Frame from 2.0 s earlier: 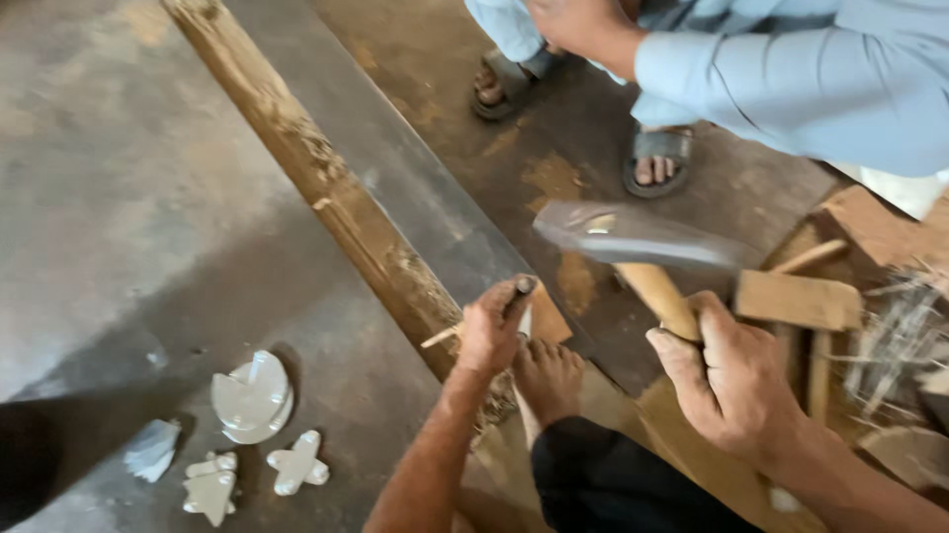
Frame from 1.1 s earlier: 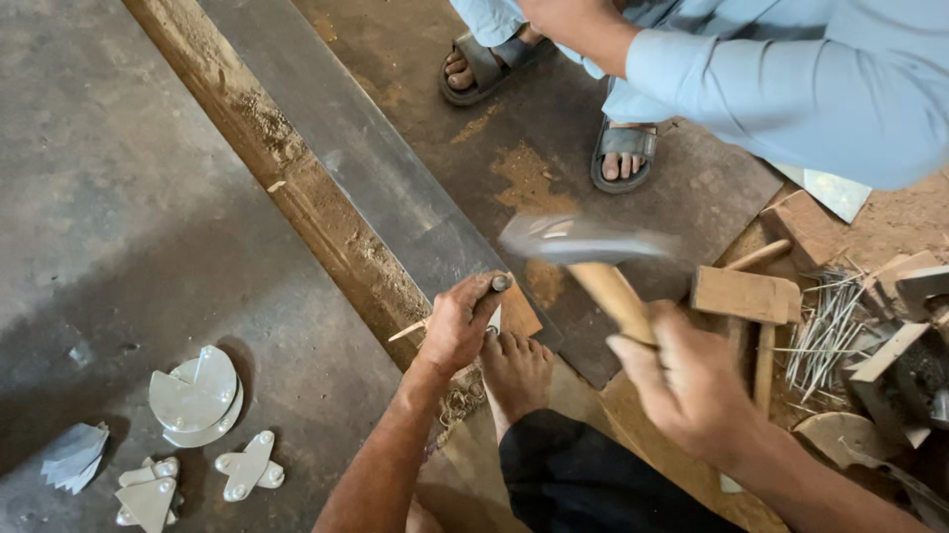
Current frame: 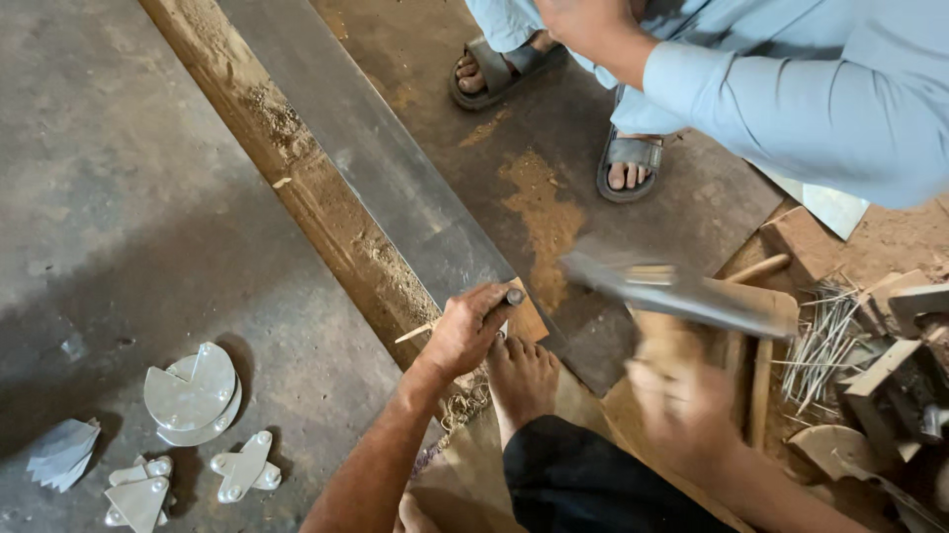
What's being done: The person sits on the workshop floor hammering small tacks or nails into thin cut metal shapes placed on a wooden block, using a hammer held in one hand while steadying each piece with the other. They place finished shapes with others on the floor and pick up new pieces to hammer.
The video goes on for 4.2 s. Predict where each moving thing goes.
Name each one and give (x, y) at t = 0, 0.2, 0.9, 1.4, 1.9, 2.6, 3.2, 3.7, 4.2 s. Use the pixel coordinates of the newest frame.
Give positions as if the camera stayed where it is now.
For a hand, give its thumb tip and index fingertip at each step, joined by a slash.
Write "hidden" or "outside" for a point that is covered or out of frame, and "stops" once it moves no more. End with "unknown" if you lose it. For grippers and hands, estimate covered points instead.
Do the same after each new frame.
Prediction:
steel hammer with wooden handle: (664, 318) (577, 305) (741, 310) (742, 312) (732, 303) (673, 273) (735, 270) (591, 281) (655, 224)
steel punch: (510, 299) (511, 296) (537, 294) (548, 288) (562, 283) (575, 271) (582, 271) (547, 233) (534, 245)
left hand: (512, 309)/(514, 289) (516, 307)/(519, 281) (536, 302)/(540, 288) (549, 297)/(554, 281) (562, 291)/(566, 274) (570, 282)/(580, 267) (579, 282)/(586, 269) (554, 244)/(560, 235) (538, 252)/(539, 237)
right hand: (633, 363)/(637, 356) (611, 364)/(622, 367) (696, 363)/(689, 358) (692, 355)/(686, 351) (694, 351)/(698, 340) (700, 344)/(704, 350) (713, 323)/(711, 317) (638, 330)/(655, 327) (673, 287)/(674, 286)

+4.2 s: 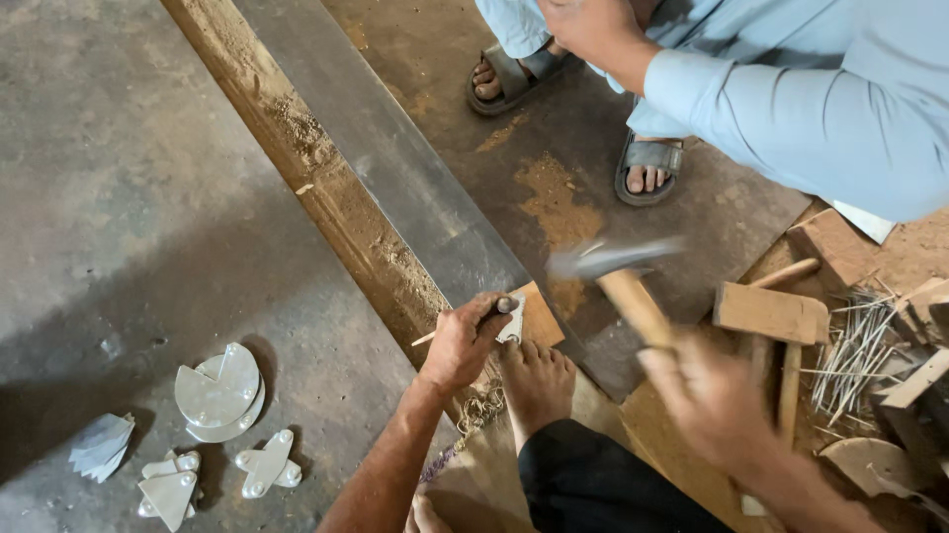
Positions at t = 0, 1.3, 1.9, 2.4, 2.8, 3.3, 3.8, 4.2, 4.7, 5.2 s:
steel hammer with wooden handle: (626, 289) (706, 320) (657, 319) (745, 336) (621, 342) hidden hidden hidden hidden hidden
steel punch: (503, 306) (474, 312) (470, 306) (473, 317) (438, 303) (469, 369) (501, 435) (501, 440) (496, 437) (496, 433)
triangular sheet metal piece: (512, 321) (512, 321) (512, 321) (512, 321) (466, 318) (376, 414) outside outside outside outside
triangular sheet metal piece: (169, 496) (169, 496) (169, 496) (169, 496) (169, 496) (169, 496) (169, 496) (169, 496) outside outside
left hand: (507, 314)/(509, 298) (478, 319)/(482, 305) (475, 312)/(475, 299) (479, 325)/(480, 309) (468, 298)/(460, 299) (410, 407)/(401, 391) outside outside (132, 526)/(76, 492) (115, 529)/(61, 524)
right hand: (644, 360)/(648, 356) (654, 387)/(645, 367) (616, 377)/(612, 364) (611, 383)/(611, 352) (605, 395)/(612, 387) (503, 409)/(502, 405) (476, 445)/(489, 449) (477, 450)/(485, 448) (467, 449)/(473, 443) (467, 450)/(474, 426)

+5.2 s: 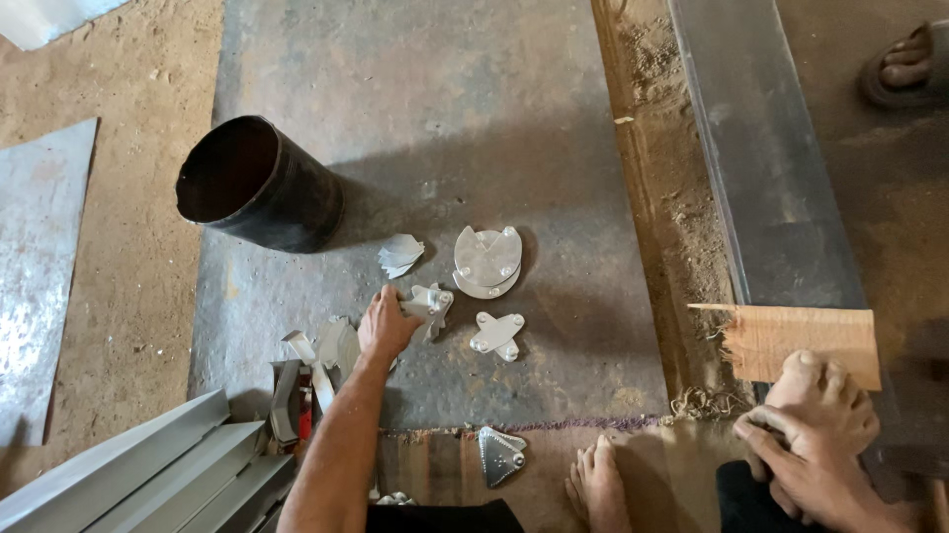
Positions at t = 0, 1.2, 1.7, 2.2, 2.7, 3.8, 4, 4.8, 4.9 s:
steel punch: (770, 432) outside (871, 313) (779, 301) (783, 251) (882, 285) (881, 291) (864, 308) (879, 304)
triangular sheet metal piece: (415, 306) (929, 357) (900, 312) (927, 320) outside outside stops
left hand: (429, 313)/(403, 289) (843, 407)/(889, 343) (837, 338)/(830, 261) (802, 317)/(791, 290) (801, 212)/(802, 227) (891, 297)/(898, 277) (890, 299)/(896, 284) (885, 315)/(894, 294) (894, 314)/(902, 294)
right hand: (730, 429)/(737, 411) (926, 382)/(920, 365) (871, 317)/(860, 303) (849, 303)/(853, 291) (862, 290)/(868, 278) outside outside outside outside

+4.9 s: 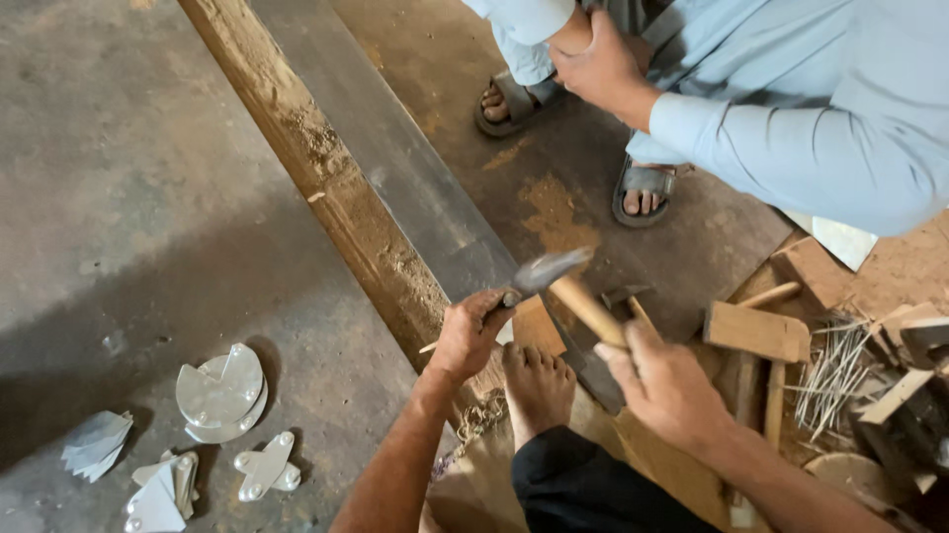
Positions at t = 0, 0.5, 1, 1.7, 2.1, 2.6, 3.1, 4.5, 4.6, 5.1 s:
steel hammer with wooden handle: (572, 295) (587, 294) (618, 302) (622, 336) (729, 347) (742, 353) (780, 355) (577, 341) (621, 329) (617, 339)
steel punch: (507, 301) (505, 307) (508, 312) (511, 324) (512, 326) (516, 328) (519, 330) (513, 336) stops
left hand: (516, 305)/(517, 287) (514, 310)/(517, 292) (515, 315)/(519, 300) (516, 326)/(518, 311) (517, 333)/(522, 318) (515, 339)/(521, 325) (518, 339)/(525, 325) (513, 341)/(514, 321) (512, 342)/(512, 328) (510, 349)/(511, 332)
right hand: (611, 351)/(616, 345) (625, 368)/(625, 355) (638, 375)/(639, 373) (605, 389)/(608, 394) (692, 385)/(660, 394) (673, 404)/(671, 394) (688, 401)/(680, 394) (615, 397)/(633, 399) (646, 397)/(648, 392) (640, 397)/(640, 401)

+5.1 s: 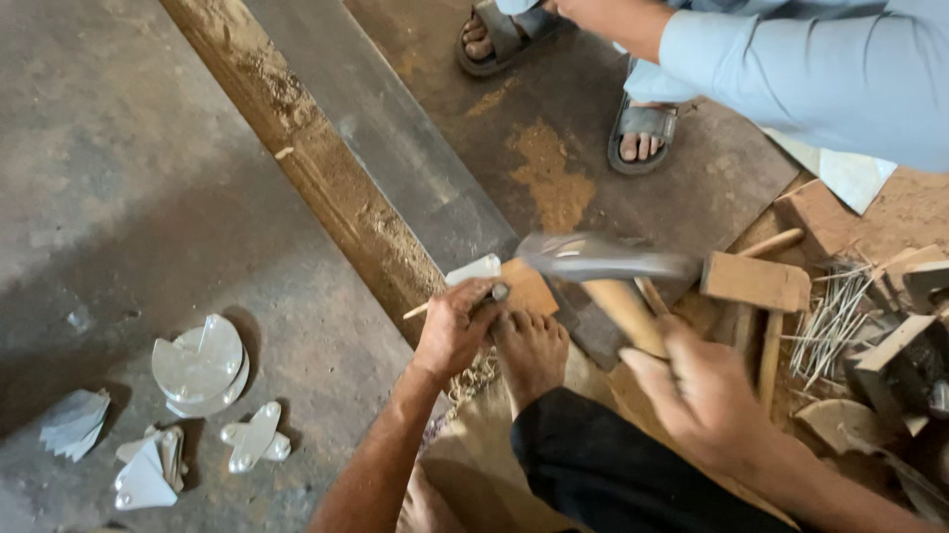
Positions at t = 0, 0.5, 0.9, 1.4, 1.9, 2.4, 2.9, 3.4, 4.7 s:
steel hammer with wooden handle: (612, 292) (616, 282) (602, 292) (619, 327) (634, 295) (634, 295) (634, 295) (630, 325) (568, 255)
steel punch: (497, 293) (496, 294) (494, 294) (445, 272) (454, 278) (427, 223) (502, 230) (516, 238) (517, 257)
triangular sheet metal piece: (474, 271) (474, 271) (474, 271) (491, 274) (501, 259) (510, 272) (517, 267) (515, 283) (515, 283)
left hand: (499, 306)/(500, 288) (499, 301)/(501, 282) (498, 302)/(500, 290) (466, 272)/(460, 264) (479, 271)/(474, 252) (448, 219)/(449, 216) (515, 239)/(520, 228) (525, 242)/(525, 227) (527, 258)/(528, 240)
right hand: (637, 352)/(637, 356) (640, 346)/(641, 342) (618, 343)/(627, 338) (609, 309)/(623, 275) (517, 267)/(520, 270) (521, 265)/(518, 267) (528, 251)/(534, 247) (648, 365)/(658, 358) (611, 308)/(627, 302)

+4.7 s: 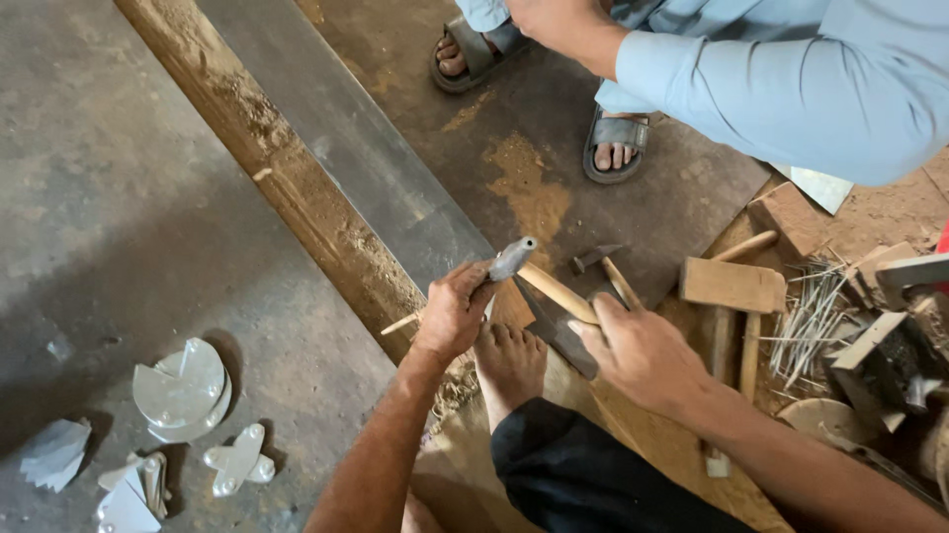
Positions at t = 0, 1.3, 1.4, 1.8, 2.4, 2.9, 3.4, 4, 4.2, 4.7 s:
steel hammer with wooden handle: (537, 277) (621, 288) (539, 287) (585, 294) (556, 282) (567, 284) (578, 279) (711, 265) (561, 295) (546, 300)
left hand: (497, 280)/(498, 262) (494, 290)/(498, 275) (497, 291)/(501, 280) (495, 293)/(501, 276) (491, 292)/(497, 271) (488, 285)/(493, 264) (488, 287)/(496, 274) (478, 292)/(487, 273) (482, 295)/(491, 279) (481, 302)/(490, 284)
right hand: (580, 329)/(596, 322) (591, 330)/(604, 334) (577, 343)/(591, 342) (586, 337)/(587, 327) (597, 345)/(601, 347) (599, 350)/(609, 354) (604, 348)/(605, 353) (644, 343)/(634, 346) (587, 345)/(583, 346) (586, 359)/(590, 359)

